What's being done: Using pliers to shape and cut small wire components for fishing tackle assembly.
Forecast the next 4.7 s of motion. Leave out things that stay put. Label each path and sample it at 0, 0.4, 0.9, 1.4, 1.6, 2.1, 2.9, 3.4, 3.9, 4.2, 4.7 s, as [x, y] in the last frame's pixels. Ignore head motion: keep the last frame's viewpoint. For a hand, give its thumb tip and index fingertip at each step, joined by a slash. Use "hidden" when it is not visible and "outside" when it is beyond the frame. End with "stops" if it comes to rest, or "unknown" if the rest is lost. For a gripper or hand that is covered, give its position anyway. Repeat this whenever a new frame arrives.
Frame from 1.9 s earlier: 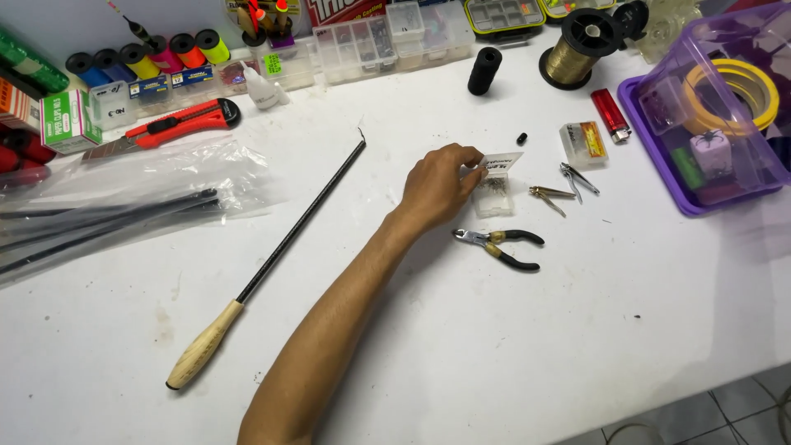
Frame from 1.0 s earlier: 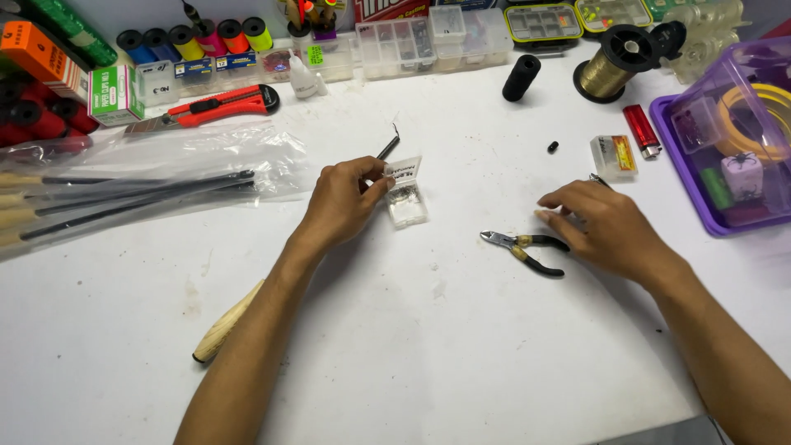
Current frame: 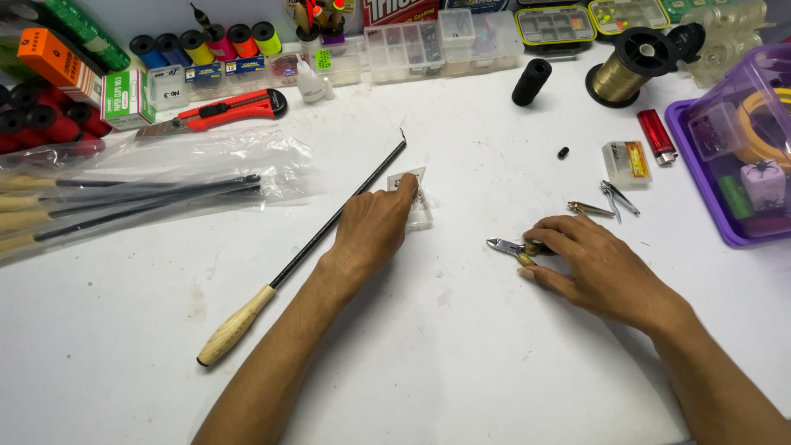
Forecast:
black and yellow handled cutting pliers: [525, 252] [525, 252] [525, 252] [525, 252] [525, 252] [528, 254] [473, 274] [468, 294] [467, 299] [471, 289] [464, 291]
left hand: [372, 217]/[398, 200] [378, 211]/[399, 200] [395, 206]/[410, 200] [404, 206]/[416, 197] [404, 205]/[417, 199] [419, 203]/[433, 209] [423, 326]/[426, 309] [410, 342]/[411, 333] [418, 349]/[415, 340] [405, 344]/[396, 320] [404, 331]/[384, 306]
right hand: [527, 272]/[525, 239] [527, 272]/[524, 240] [526, 274]/[524, 240] [526, 274]/[523, 238] [526, 274]/[523, 238] [537, 282]/[533, 245] [484, 283]/[450, 275] [432, 335]/[439, 308] [430, 340]/[435, 313] [433, 326]/[443, 305] [425, 318]/[435, 302]

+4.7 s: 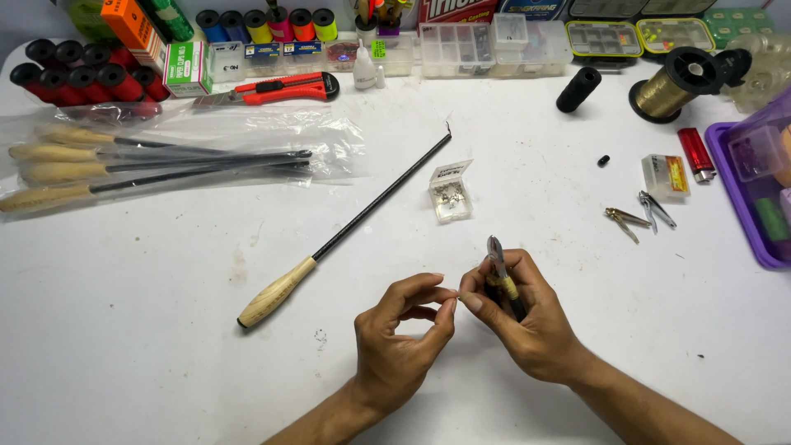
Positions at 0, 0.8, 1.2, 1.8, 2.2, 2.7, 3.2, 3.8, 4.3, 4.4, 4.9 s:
black and yellow handled cutting pliers: [504, 278] [484, 289] [471, 299] [459, 316] [452, 316] [457, 315] [458, 314] [458, 312] [463, 314] stops
tiny metal fishing hook: [459, 294] [436, 287] [430, 281] [425, 281] [430, 285] [435, 284] stops
left hand: [452, 304]/[438, 276] [434, 293]/[424, 273] [430, 286]/[418, 268] [425, 290]/[415, 278] [428, 293]/[418, 282] [433, 294]/[421, 284] [433, 293]/[419, 281] [432, 294]/[417, 282] [438, 299]/[420, 282] stops
right hand: [471, 296]/[482, 281] [467, 298]/[460, 290] [457, 306]/[447, 321] [441, 321]/[425, 294] [436, 324]/[432, 274] [435, 316]/[421, 318] [439, 316]/[420, 308] [439, 314]/[425, 311] [443, 310]/[429, 306] [444, 310]/[429, 307] [443, 309]/[435, 316]

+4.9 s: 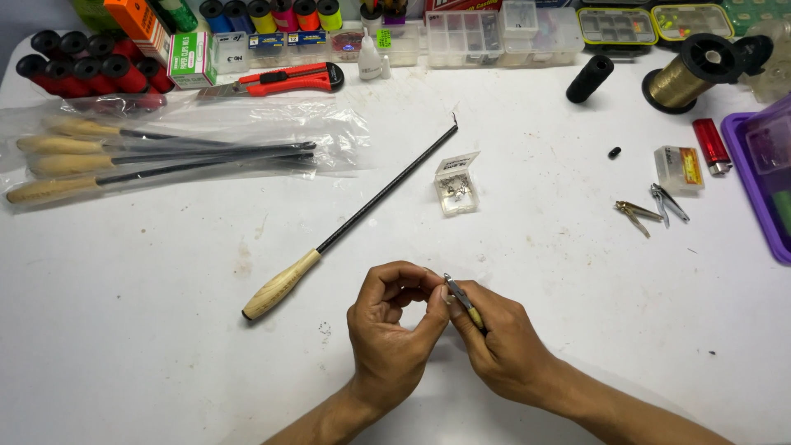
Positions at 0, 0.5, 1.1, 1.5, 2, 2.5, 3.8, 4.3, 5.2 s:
black and yellow handled cutting pliers: [471, 309] [475, 309] [479, 310] [476, 300] [473, 266] [467, 222] [471, 218] [469, 217] [479, 228]
tiny metal fishing hook: [445, 276] [448, 276] [450, 275] [448, 266] [457, 226] hidden hidden hidden hidden
left hand: [446, 293]/[426, 275] [445, 296]/[427, 278] [443, 297]/[427, 277] [452, 287]/[427, 267] [460, 234]/[444, 217] [459, 196]/[459, 176] [457, 196]/[469, 183] [453, 193]/[466, 181] [441, 167]/[457, 158]
right hand: [448, 304]/[440, 311] [452, 305]/[441, 296] [455, 302]/[458, 313] [446, 296]/[460, 319] [439, 271]/[451, 295] [444, 224]/[447, 238] [452, 222]/[472, 234] [450, 223]/[469, 233] [473, 220]/[435, 226]

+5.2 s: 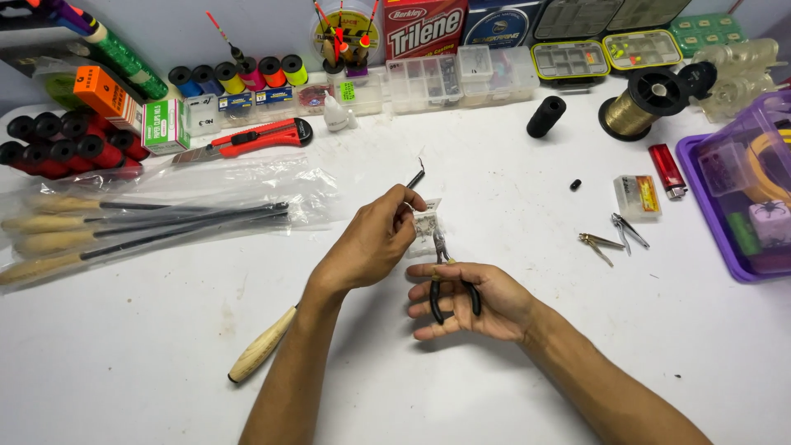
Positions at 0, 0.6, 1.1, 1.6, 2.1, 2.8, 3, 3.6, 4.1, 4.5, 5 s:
small clear plastic hook box with labeled lid: [426, 230] [426, 230] [426, 230] [426, 230] [426, 230] [426, 230] [426, 230] [439, 233] [433, 241] [430, 245] [437, 254]
black and yellow handled cutting pliers: [449, 274] [448, 267] [440, 273] [515, 241] [556, 238] [553, 240] [552, 241] [551, 243] [494, 249] [490, 227] [534, 233]
left hand: [405, 225]/[420, 213] [392, 218]/[407, 208] [393, 210]/[405, 205] [426, 223]/[443, 208] [471, 213]/[483, 209] [441, 224]/[456, 214] [411, 239]/[420, 234] [411, 241]/[427, 229] [427, 253]/[433, 205] [428, 255]/[436, 212] [426, 244]/[439, 230]
right hand: [441, 269]/[408, 273] [441, 266]/[405, 281] [435, 282]/[408, 295] [499, 247]/[475, 250] [536, 238]/[514, 240] [533, 239]/[511, 244] [529, 241]/[510, 245] [527, 243]/[510, 246] [473, 249]/[463, 233] [469, 231]/[462, 217] [507, 231]/[498, 224]

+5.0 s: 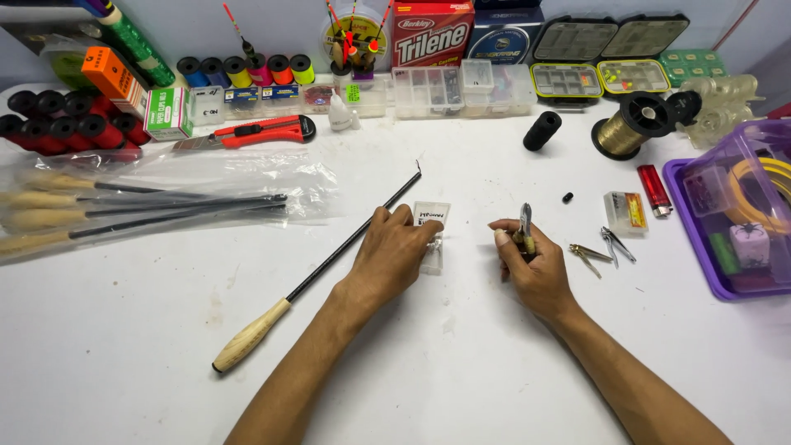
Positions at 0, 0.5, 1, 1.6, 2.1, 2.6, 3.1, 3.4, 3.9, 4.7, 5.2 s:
black and yellow handled cutting pliers: [526, 239] [524, 240] [523, 240] [522, 242] [521, 241] [492, 246] [471, 238] [467, 243] [485, 230] [487, 260] [486, 271]
left hand: [420, 245]/[434, 232] [427, 247]/[439, 235] [414, 245]/[432, 235] [423, 242]/[438, 231] [423, 242]/[437, 230] [429, 238]/[443, 225] [432, 236]/[442, 225] [428, 233]/[439, 222] [437, 234]/[447, 223] [437, 283]/[442, 274] [439, 318]/[437, 302]
right hand: [500, 235]/[491, 229] [499, 236]/[490, 234] [498, 236]/[490, 235] [498, 237]/[490, 236] [498, 238]/[489, 237] [465, 253]/[469, 249] [438, 248]/[452, 243] [434, 255]/[448, 247] [442, 242]/[459, 235] [453, 279]/[461, 269] [454, 309]/[465, 293]

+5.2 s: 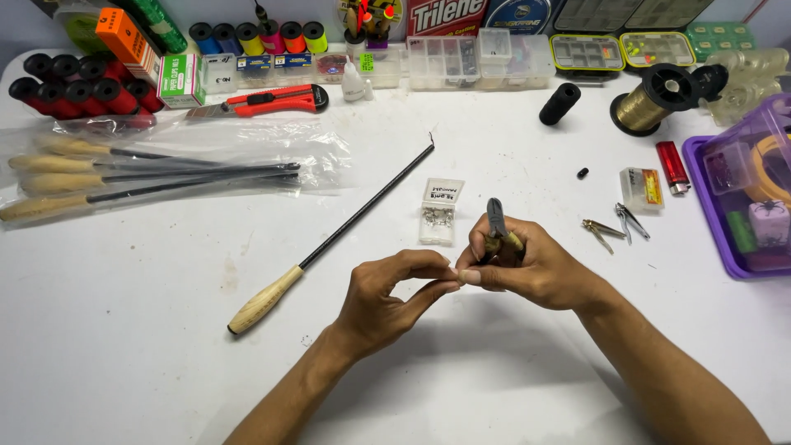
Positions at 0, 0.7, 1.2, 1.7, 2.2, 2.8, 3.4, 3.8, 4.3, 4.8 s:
black and yellow handled cutting pliers: [499, 237] [500, 232] [499, 229] [523, 216] [522, 219] [520, 219] [496, 211] [503, 216] [513, 253] [502, 360]
left hand: [452, 281]/[450, 264] [458, 287]/[444, 258] [455, 269]/[449, 246] [426, 223]/[438, 214] [423, 219]/[443, 205] [427, 216]/[446, 206] [446, 211]/[441, 203] [450, 231]/[442, 220] [460, 306]/[442, 284] [457, 343]/[431, 341]
right hand: [466, 274]/[478, 259] [468, 280]/[478, 261] [463, 268]/[474, 252] [488, 233]/[498, 230] [488, 234]/[496, 231] [488, 234]/[497, 232] [455, 225]/[471, 220] [459, 233]/[474, 223] [471, 294]/[492, 274] [478, 354]/[450, 354]

